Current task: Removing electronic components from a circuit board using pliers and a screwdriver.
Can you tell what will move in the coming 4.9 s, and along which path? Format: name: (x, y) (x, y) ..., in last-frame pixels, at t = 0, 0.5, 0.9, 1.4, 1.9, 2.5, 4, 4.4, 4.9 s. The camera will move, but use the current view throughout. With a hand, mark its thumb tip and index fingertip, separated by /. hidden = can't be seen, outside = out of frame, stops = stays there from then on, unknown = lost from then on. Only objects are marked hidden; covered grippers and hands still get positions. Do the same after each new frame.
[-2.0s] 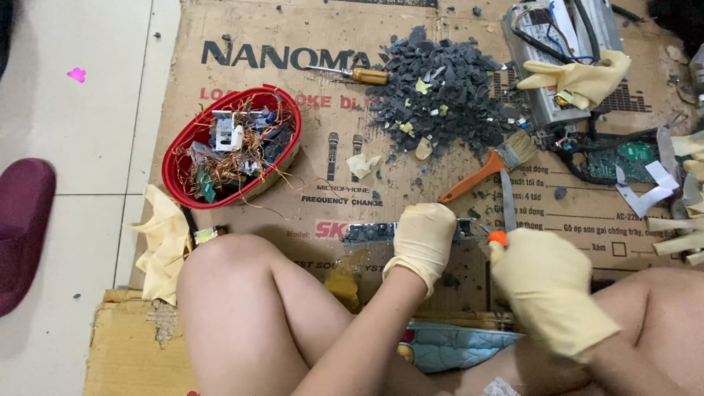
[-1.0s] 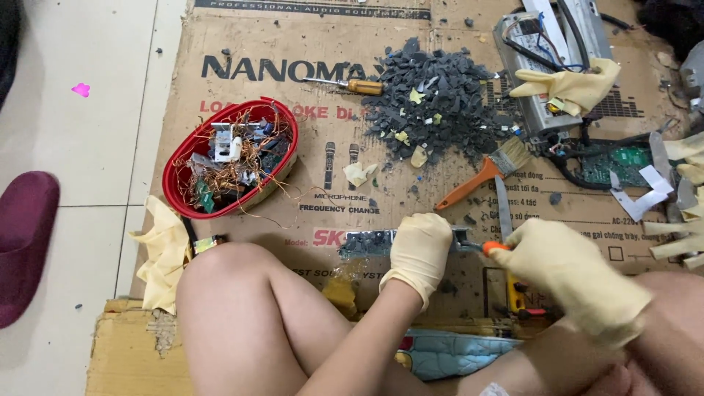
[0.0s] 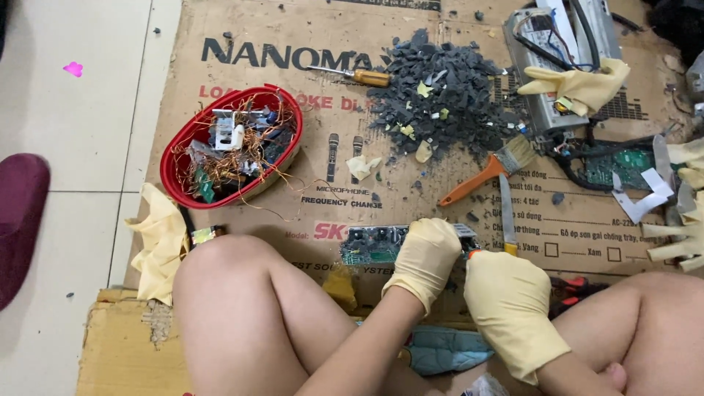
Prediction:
green circuit board: (407, 243) (405, 245) (401, 241) (408, 237) (413, 240) (420, 238) (420, 273) (468, 301) (517, 315)
screwdriver with orange and blue handle: (474, 256) (478, 257) (500, 246) (490, 239) (483, 244) (486, 244) (522, 301) (559, 313) (597, 296)
left hand: (437, 230)/(436, 234) (431, 227)/(436, 233) (433, 225)/(432, 229) (434, 221)/(434, 226) (447, 224)/(453, 230) (452, 221)/(461, 231) (437, 303)/(443, 260) (498, 331)/(490, 285) (538, 353)/(541, 307)
right hand: (478, 271)/(488, 277) (483, 264)/(502, 281) (503, 249)/(518, 272) (491, 242)/(511, 261) (477, 240)/(509, 246) (484, 244)/(507, 264) (532, 324)/(522, 301) (577, 333)/(554, 329) (593, 309)/(576, 301)

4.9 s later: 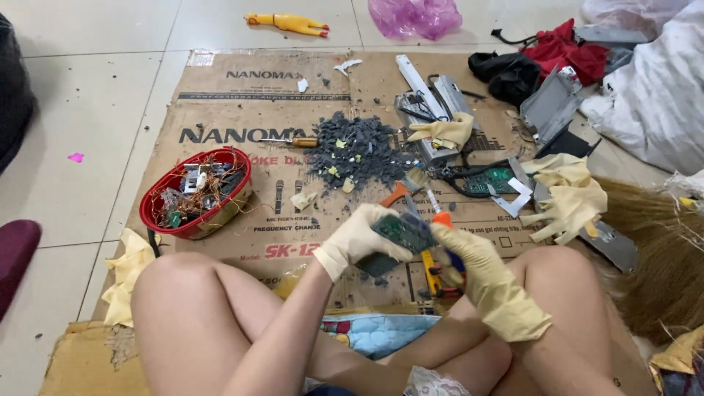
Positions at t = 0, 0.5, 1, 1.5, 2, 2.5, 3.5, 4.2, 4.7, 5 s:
green circuit board: (394, 242) (390, 244) (394, 239) (398, 243) (372, 231) (371, 246) (391, 227) (374, 220) (379, 233) (339, 241)
screwdriver with orange and blue handle: (442, 222) (443, 224) (430, 228) (473, 256) (422, 221) (453, 229) (459, 216) (407, 272) (395, 274) (394, 278)
left hand: (413, 264)/(408, 234) (385, 272)/(373, 209) (377, 181)/(392, 212) (393, 182)/(402, 219) (351, 169)/(356, 203) (407, 177)/(408, 223) (417, 234)/(404, 191) (392, 235)/(394, 238) (378, 234)/(382, 211) (375, 222)/(367, 217)
right hand: (438, 227)/(438, 236) (429, 227)/(443, 244) (416, 237)/(427, 248) (481, 258)/(495, 265) (434, 229)/(454, 220) (461, 232)/(480, 225) (459, 217)/(484, 218) (404, 279)/(420, 280) (403, 281)/(409, 283) (393, 287)/(408, 286)

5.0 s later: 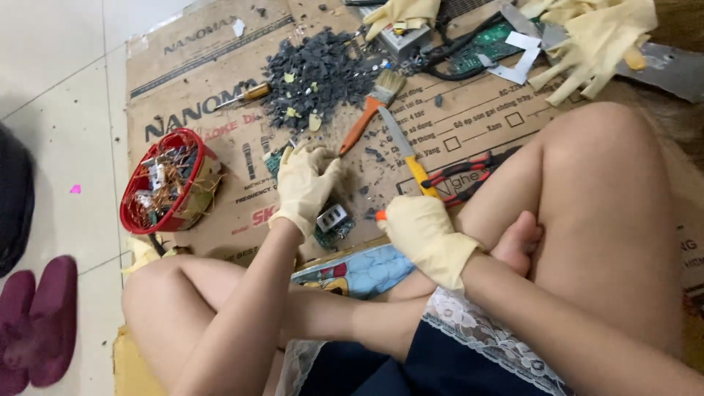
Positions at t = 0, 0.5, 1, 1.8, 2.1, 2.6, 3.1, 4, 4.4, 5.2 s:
green circuit board: (310, 196) (313, 190) (312, 192) (306, 192) (303, 193) (297, 196) (295, 199) stops
screwdriver with orange and blue handle: (382, 217) (387, 214) (394, 208) (376, 208) (371, 212) (370, 203) (371, 202) (369, 225) (364, 209) (355, 214)
left hand: (342, 164)/(336, 159) (331, 240)/(354, 199) (350, 229)/(355, 189) (347, 170)/(335, 184) (345, 176)/(331, 187) (342, 183)/(329, 190) (337, 179)/(326, 191) (336, 182)/(332, 185) (334, 184)/(329, 188) (339, 188)/(329, 193)
right hand: (382, 226)/(400, 221) (389, 225)/(401, 215) (391, 213)/(403, 215) (372, 215)/(392, 212) (377, 221)/(385, 218) (368, 210)/(384, 208) (373, 205)/(385, 201) (368, 233)/(370, 236) (362, 207)/(366, 223) (345, 211)/(354, 228)

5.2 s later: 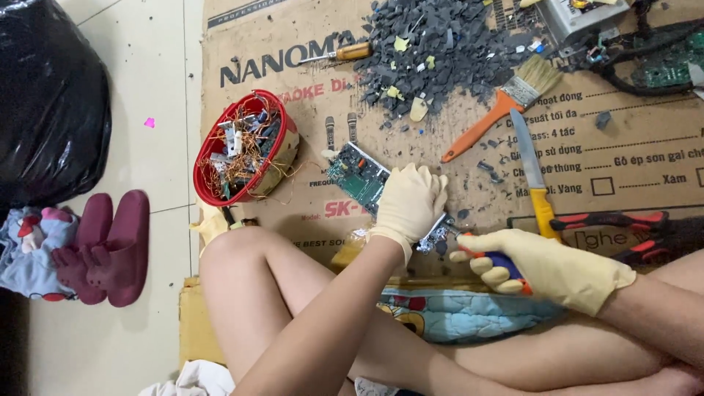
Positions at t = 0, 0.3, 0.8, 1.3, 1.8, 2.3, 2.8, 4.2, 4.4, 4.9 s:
green circuit board: (386, 196) (386, 198) (386, 197) (386, 199) (387, 199) (392, 193) (389, 178) (394, 165) (392, 174) (426, 227)
screwdriver with orange and blue handle: (470, 241) (474, 232) (474, 239) (471, 240) (478, 247) (482, 226) (476, 224) (461, 224) (481, 228) (532, 270)
left hand: (448, 191)/(433, 193) (448, 191)/(432, 194) (450, 189)/(435, 193) (446, 194)/(432, 196) (451, 189)/(434, 195) (438, 211)/(441, 191) (444, 200)/(450, 171) (443, 158)/(425, 170) (439, 158)/(424, 175) (466, 201)/(459, 227)
right hand: (457, 235)/(464, 258) (481, 248)/(488, 232) (469, 252)/(484, 257) (454, 255)/(481, 263) (456, 236)/(479, 264) (465, 226)/(488, 243) (470, 237)/(493, 234) (447, 236)/(467, 232) (480, 243)/(486, 236) (545, 298)/(562, 283)

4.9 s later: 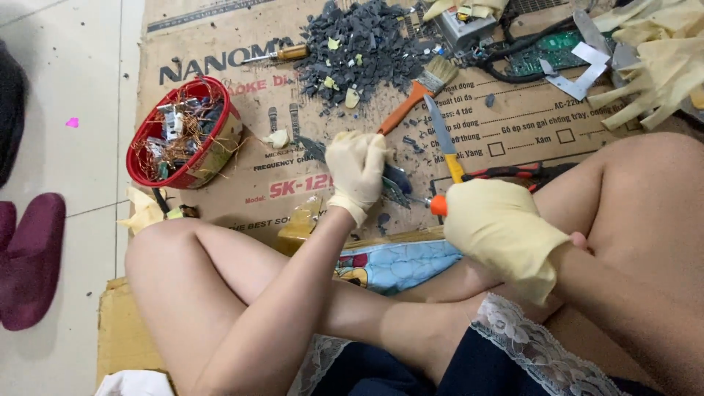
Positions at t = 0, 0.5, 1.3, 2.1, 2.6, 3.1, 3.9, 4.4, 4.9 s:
green circuit board: (354, 167) (384, 167) (452, 216) (442, 208) (375, 185) (318, 151) (313, 151) (326, 163) (340, 169)
screwdriver with orange and blue handle: (439, 205) (506, 205) (563, 241) (563, 230) (485, 202) (405, 172) (398, 176) (401, 182) (410, 174)
left hand: (381, 138)/(380, 166) (356, 126)/(376, 150) (454, 163)/(473, 182) (468, 149)/(481, 184) (403, 130)/(410, 164) (338, 106)/(348, 136) (326, 112)/(336, 139) (340, 124)/(349, 156) (344, 131)/(355, 159)
right hand: (450, 221)/(461, 213) (513, 232)/(515, 229) (569, 276)/(584, 265) (568, 255)/(571, 256) (500, 221)/(507, 217) (413, 177)/(420, 188) (396, 184)/(408, 190) (392, 187)/(404, 200) (405, 173)/(415, 179)

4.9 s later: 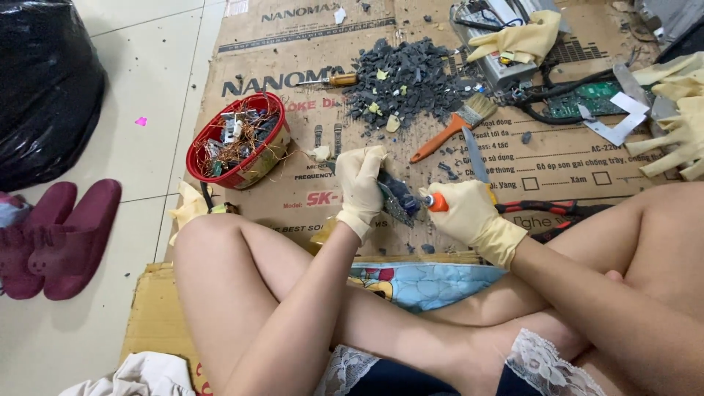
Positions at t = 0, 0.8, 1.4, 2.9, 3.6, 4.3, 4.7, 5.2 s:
green circuit board: (374, 187) (373, 208) (378, 215) (378, 219) (373, 216) (368, 214) (368, 214) (375, 216)
left hand: (383, 153)/(389, 180) (406, 178)/(397, 204) (413, 183)/(409, 208) (406, 185)/(402, 211) (399, 182)/(396, 210) (393, 177)/(394, 205) (393, 180)/(392, 207) (409, 188)/(398, 216)
right hand: (431, 201)/(440, 208) (425, 213)/(436, 238) (435, 223)/(453, 238) (436, 196)/(437, 214) (426, 210)/(428, 234) (425, 207)/(425, 224) (430, 223)/(429, 238) (429, 239)/(433, 257)

